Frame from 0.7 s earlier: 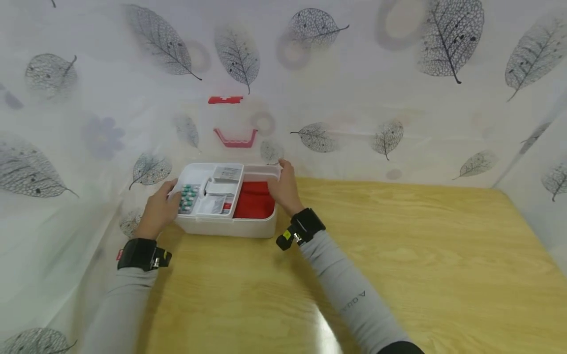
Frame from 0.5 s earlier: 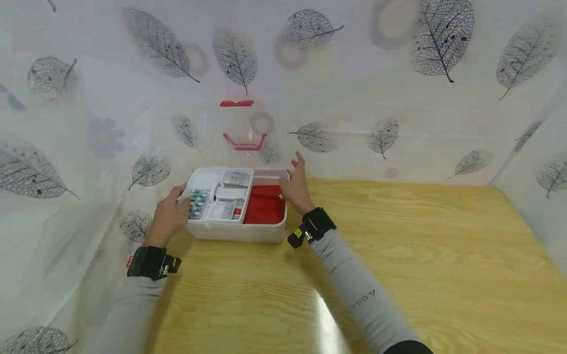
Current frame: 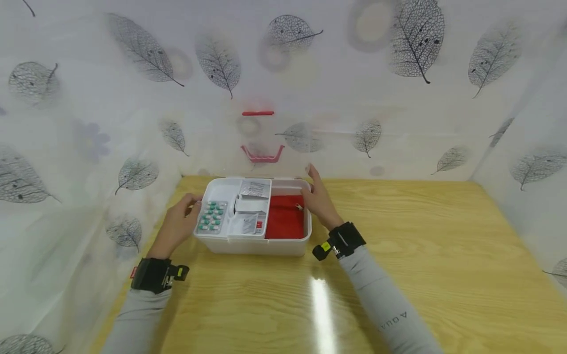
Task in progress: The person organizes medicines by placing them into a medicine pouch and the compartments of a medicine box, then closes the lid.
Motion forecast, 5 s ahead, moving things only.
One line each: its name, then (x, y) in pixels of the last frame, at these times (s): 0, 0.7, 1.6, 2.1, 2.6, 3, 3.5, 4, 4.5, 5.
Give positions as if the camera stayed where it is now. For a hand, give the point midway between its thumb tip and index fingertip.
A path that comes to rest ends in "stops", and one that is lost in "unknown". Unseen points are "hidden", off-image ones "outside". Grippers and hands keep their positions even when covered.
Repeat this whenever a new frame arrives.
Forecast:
white medicine box with clear lid and red handle: (255, 215) (301, 229) (318, 231) (319, 231) (319, 232) (320, 232) (320, 230) (321, 230) (323, 233) (323, 224)
left hand: (202, 201) (244, 214) (267, 186) (267, 188) (268, 186) (267, 183) (264, 198) (268, 230) (272, 232) (290, 230)
right hand: (306, 176) (350, 190) (371, 200) (369, 201) (371, 198) (379, 190) (387, 204) (386, 224) (381, 230) (366, 232)

